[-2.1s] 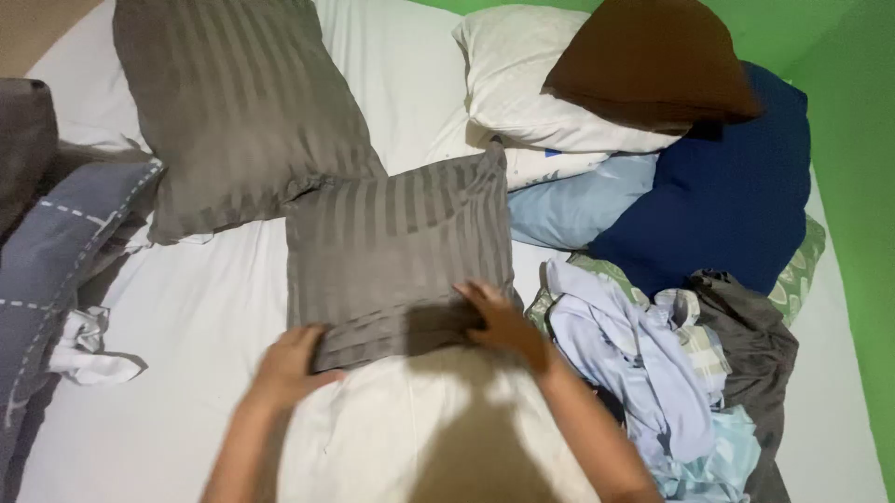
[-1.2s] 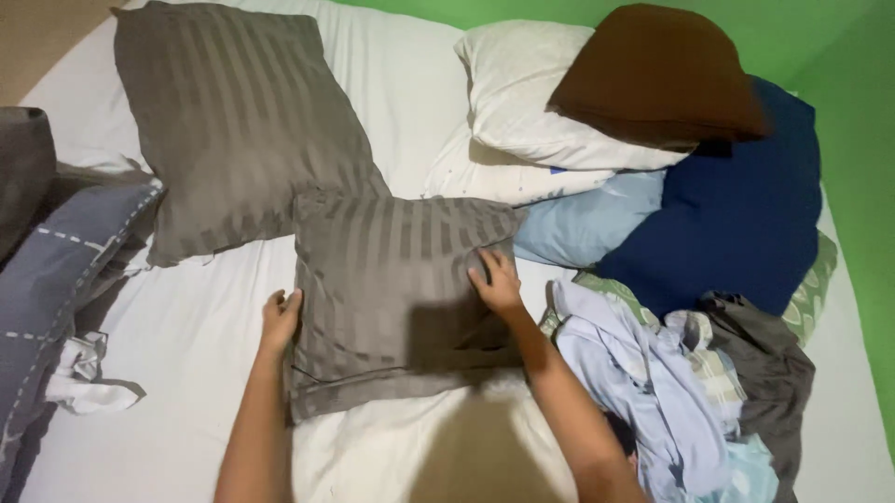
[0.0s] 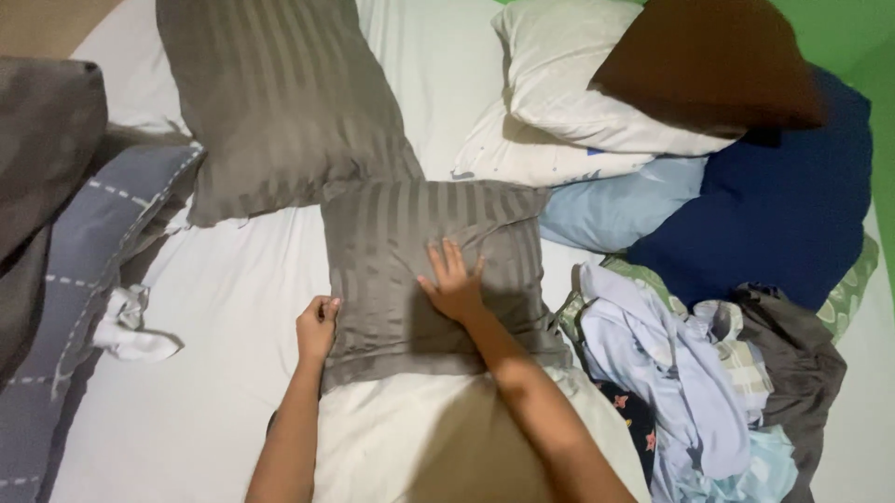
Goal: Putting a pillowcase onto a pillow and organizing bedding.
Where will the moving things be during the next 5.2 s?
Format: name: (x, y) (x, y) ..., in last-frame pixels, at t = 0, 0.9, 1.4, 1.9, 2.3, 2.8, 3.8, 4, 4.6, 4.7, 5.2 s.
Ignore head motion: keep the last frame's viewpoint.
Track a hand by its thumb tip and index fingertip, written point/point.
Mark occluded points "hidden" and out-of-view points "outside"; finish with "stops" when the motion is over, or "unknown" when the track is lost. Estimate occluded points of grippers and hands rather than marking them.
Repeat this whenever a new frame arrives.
gray striped pillowcase: (436, 277) (429, 277) (428, 279) (422, 288) (429, 287) (423, 293) (438, 268) (439, 275) (431, 276) (431, 277) (429, 262)
cream pillow: (454, 440) (447, 446) (485, 408) (485, 408) (485, 408) (485, 408) (485, 408) (467, 431) (450, 434) (454, 432) (455, 402)
left hand: (338, 301)/(333, 306) (411, 355)/(400, 321) (481, 267)/(472, 252) (487, 173)/(476, 183) (455, 219)/(449, 212) (509, 224)/(489, 218) (447, 324)/(437, 281) (440, 394)/(438, 344) (318, 352)/(320, 345) (318, 347)/(319, 340) (318, 333)/(329, 320)
right hand: (419, 280)/(431, 247) (506, 282)/(510, 278) (519, 280)/(512, 275) (513, 304)/(504, 297) (526, 291)/(519, 288) (508, 308)/(500, 306) (478, 347)/(473, 303) (465, 360)/(459, 333) (493, 374)/(472, 312) (499, 365)/(489, 292) (520, 304)/(530, 263)

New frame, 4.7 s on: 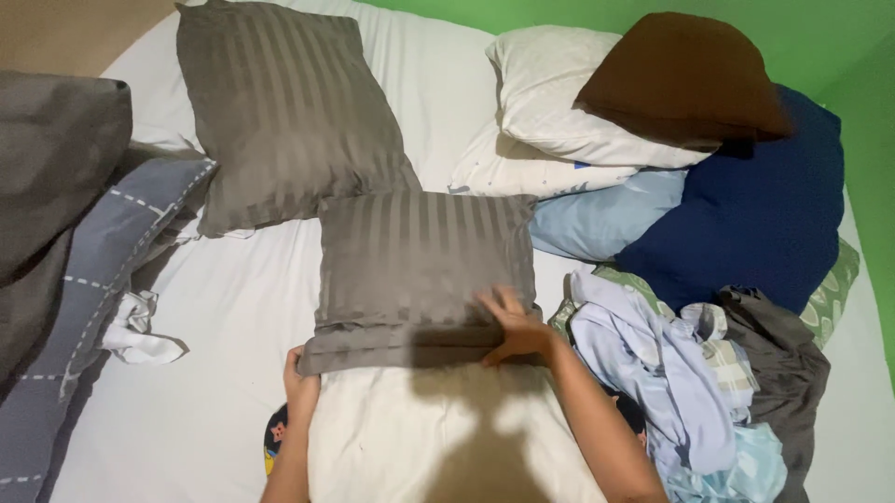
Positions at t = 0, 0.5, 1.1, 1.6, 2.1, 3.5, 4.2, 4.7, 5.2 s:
gray striped pillowcase: (425, 282) (423, 269) (421, 189) (430, 198) (414, 178) (416, 176) (411, 187) (414, 200) (417, 202)
cream pillow: (445, 433) (447, 405) (430, 325) (433, 345) (427, 339) (449, 325) (422, 332) (443, 343) (432, 342)
left hand: (314, 350)/(316, 343) (315, 337)/(326, 325) (323, 243)/(333, 236) (344, 248)/(352, 242) (324, 285)/(323, 266) (378, 296)/(356, 278) (324, 327)/(315, 312) (421, 311)/(415, 289) (484, 333)/(486, 328)
right hand: (490, 367)/(481, 297) (510, 308)/(521, 270) (511, 212)/(523, 186) (518, 224)/(524, 213) (424, 260)/(432, 226) (410, 302)/(403, 262) (442, 283)/(443, 270) (508, 276)/(506, 261) (517, 280)/(513, 265)

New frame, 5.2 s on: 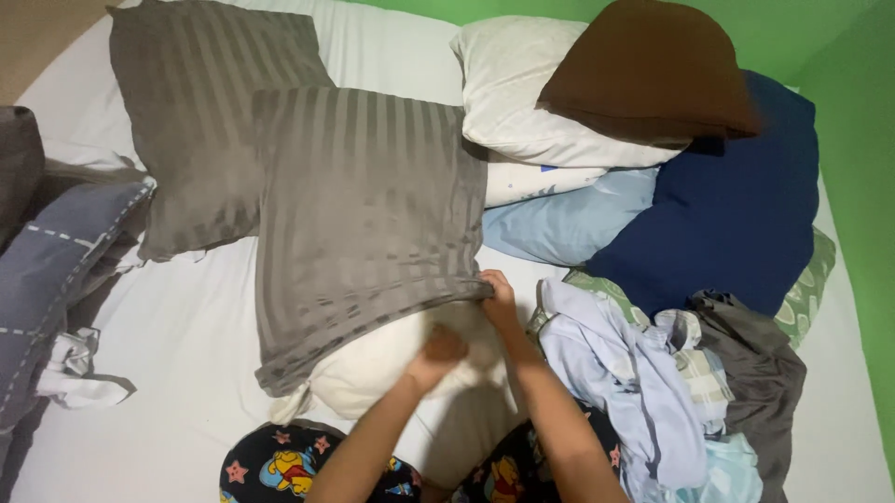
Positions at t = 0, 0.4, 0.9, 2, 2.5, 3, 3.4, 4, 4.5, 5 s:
gray striped pillowcase: (371, 217) (362, 206) (362, 185) (381, 238) (386, 249) (396, 255) (386, 250) (390, 252) (384, 251) (382, 242)
cream pillow: (399, 363) (358, 342) (358, 308) (377, 392) (345, 402) (309, 414) (346, 394) (392, 393) (361, 376) (359, 373)
left hand: (453, 348)/(454, 343) (410, 310)/(412, 304) (398, 260)/(399, 255) (336, 376)/(331, 342) (312, 324)/(269, 316) (307, 335)/(325, 335) (302, 378)/(314, 368) (368, 370)/(344, 349) (349, 372)/(299, 355) (345, 369)/(331, 357)
right hand: (483, 291)/(478, 276) (475, 284)/(470, 268) (471, 283)/(476, 266) (402, 350)/(405, 289) (404, 348)/(419, 284) (344, 392)/(356, 303) (352, 361)/(355, 295) (357, 401)/(374, 343) (358, 384)/(363, 333) (361, 345)/(364, 304)

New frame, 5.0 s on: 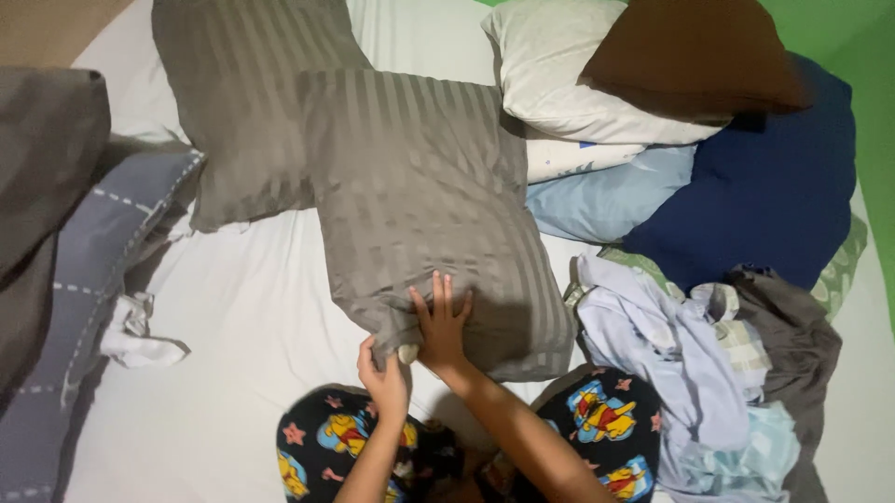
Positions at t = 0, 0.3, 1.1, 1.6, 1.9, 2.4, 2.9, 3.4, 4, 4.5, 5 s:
gray striped pillowcase: (431, 226) (433, 225) (441, 208) (435, 175) (441, 175) (445, 163) (442, 171) (439, 181) (433, 197) (426, 209) (427, 204)
cream pillow: (407, 354) (389, 328) (418, 304) (477, 238) (474, 240) (462, 219) (465, 223) (469, 237) (417, 272) (391, 317) (412, 321)
left hand: (393, 349)/(380, 337) (392, 323)/(370, 306) (380, 226)/(372, 215) (436, 133)/(430, 129) (441, 146)/(436, 144) (440, 162)/(435, 161) (432, 164)/(426, 162) (428, 159)/(422, 162) (417, 198)/(410, 191) (389, 254)/(380, 249) (359, 256)/(362, 268)
right hand: (408, 326)/(413, 287) (387, 310)/(397, 271) (402, 252)/(401, 239) (453, 165)/(488, 117) (447, 169)/(463, 130) (446, 173)/(463, 135) (439, 178)/(449, 140) (438, 179)/(451, 141) (418, 225)/(441, 181) (398, 287)/(425, 238) (416, 293)/(412, 266)

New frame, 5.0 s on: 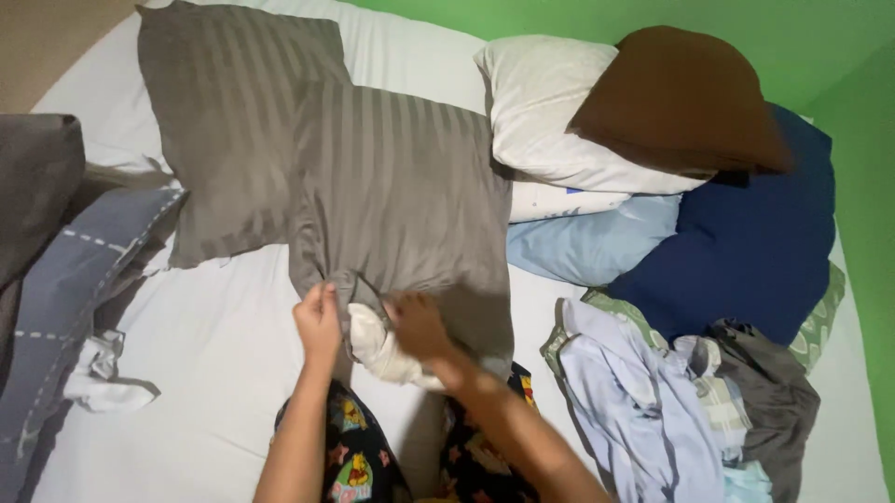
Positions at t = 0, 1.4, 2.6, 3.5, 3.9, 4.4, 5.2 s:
gray striped pillowcase: (403, 231) (404, 275) (420, 302) (474, 270) (481, 249) (470, 245) (337, 302)
cream pillow: (385, 352) (403, 427) hidden hidden hidden hidden hidden
left hand: (330, 285)/(333, 297) (254, 411)/(256, 402) (339, 314)/(323, 307) (492, 218)/(460, 169) (378, 216)/(344, 202) (363, 266)/(356, 266) (189, 403)/(139, 403)
right hand: (390, 322)/(386, 294) (501, 354)/(487, 330) (450, 457)/(448, 383) (606, 281)/(596, 258) (653, 266)/(661, 260) (549, 290)/(614, 299) (495, 250)/(506, 252)

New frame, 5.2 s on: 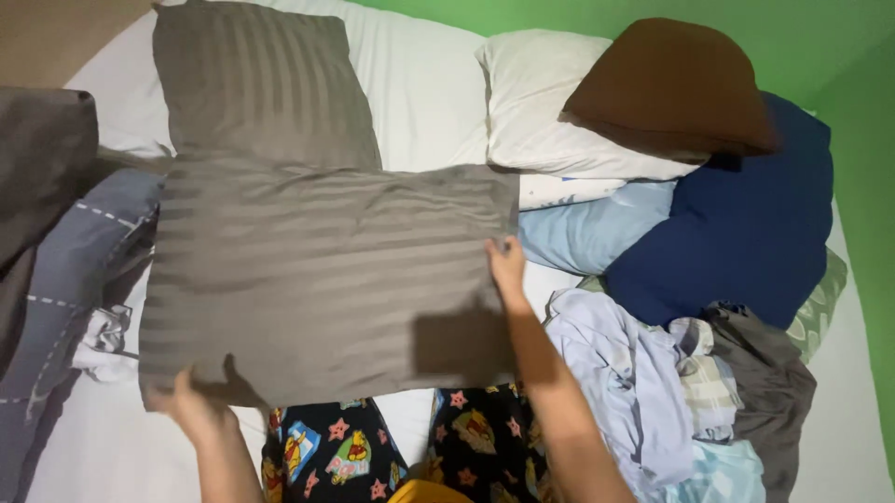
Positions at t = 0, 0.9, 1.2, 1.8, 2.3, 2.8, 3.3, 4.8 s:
gray striped pillowcase: (333, 284) (343, 283) (342, 281) (354, 296) (352, 285) (364, 278) (383, 311) (390, 317)
left hand: (192, 371)/(149, 370) (429, 297)/(417, 284) (393, 263)/(374, 244) (271, 312)/(234, 294) (203, 356)/(167, 366) (204, 365)/(183, 361) (259, 330)/(243, 321) (233, 398)/(231, 405)
right hand: (488, 238)/(500, 241) (542, 269)/(540, 271) (539, 268)/(553, 262) (464, 286)/(484, 262) (427, 345)/(424, 309) (481, 303)/(471, 288) (426, 307)/(433, 276) (503, 325)/(526, 288)

